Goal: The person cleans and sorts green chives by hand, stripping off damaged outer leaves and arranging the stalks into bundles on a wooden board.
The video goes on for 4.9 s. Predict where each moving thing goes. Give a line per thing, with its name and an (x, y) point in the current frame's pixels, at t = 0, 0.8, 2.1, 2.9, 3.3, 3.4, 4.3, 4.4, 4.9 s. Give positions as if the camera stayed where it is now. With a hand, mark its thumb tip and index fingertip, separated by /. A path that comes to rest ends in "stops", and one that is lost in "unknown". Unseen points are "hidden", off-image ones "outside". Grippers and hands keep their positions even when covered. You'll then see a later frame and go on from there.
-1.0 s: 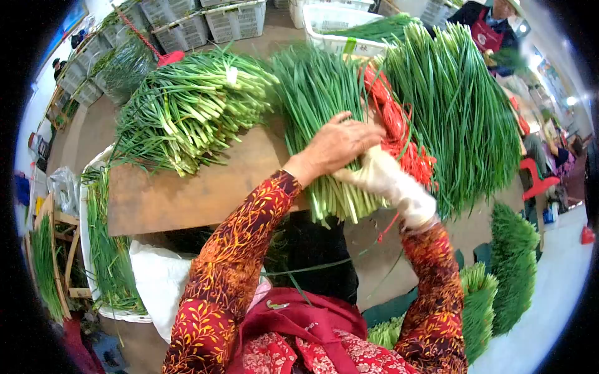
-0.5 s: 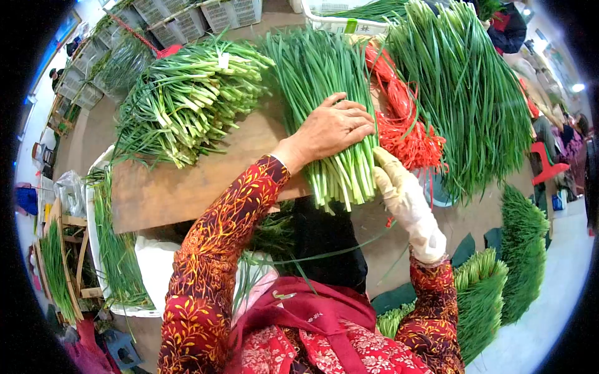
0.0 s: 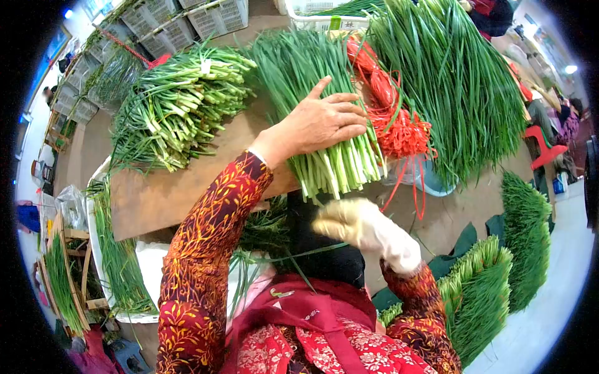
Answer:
bundle of cleaned chives: (316, 108) (319, 107) (310, 98) (233, 145) stops
green chive stalk: hidden hidden hidden hidden (135, 146) (132, 168) (153, 235) (149, 237) (133, 242)
left hand: (357, 133)/(360, 125) (361, 134)/(369, 128) (356, 131)/(357, 128) (221, 196)/(205, 162) (155, 219)/(157, 201) (149, 217)/(157, 198) (157, 241)/(169, 228) (148, 242)/(158, 229) (135, 245)/(144, 232)
right hand: (322, 226)/(323, 220) (381, 165)/(386, 161) (375, 124)/(383, 124) (187, 146)/(181, 129) (149, 155)/(163, 147) (158, 194)/(169, 190) (177, 246)/(175, 242) (181, 257)/(180, 253) (166, 260)/(164, 245)

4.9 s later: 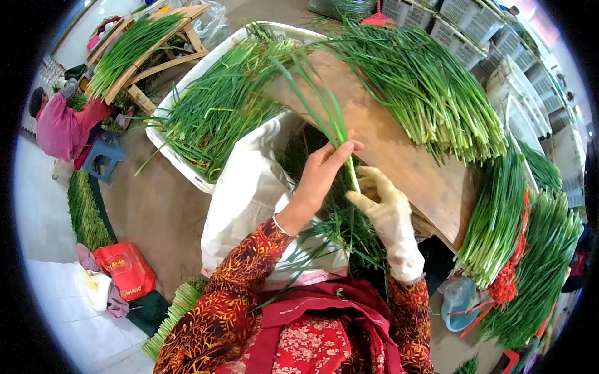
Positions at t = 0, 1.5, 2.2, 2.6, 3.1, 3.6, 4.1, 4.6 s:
green chive stalk: (341, 136) (250, 87) (303, 135) (323, 144) (318, 132) (329, 128) (335, 136) (308, 135)
green chive stalk: hidden hidden hidden hidden hidden (441, 91) (365, 135) (343, 142)
loose chive leaf: hidden hidden (371, 101) (388, 165) (383, 156) (383, 156) hidden hidden
left hand: (348, 143)/(360, 144) (271, 109)/(267, 105) (322, 143)/(331, 147) (342, 151)/(345, 151) (339, 139)/(343, 138) (356, 138)/(360, 136) (359, 145)/(360, 149) (330, 140)/(325, 143)
right hand: (358, 192)/(363, 176) (422, 132)/(422, 123) (390, 121)/(395, 116) (371, 191)/(371, 182) (415, 184)/(414, 160) (446, 113)/(459, 124) (368, 192)/(376, 194) (370, 210)/(368, 209)

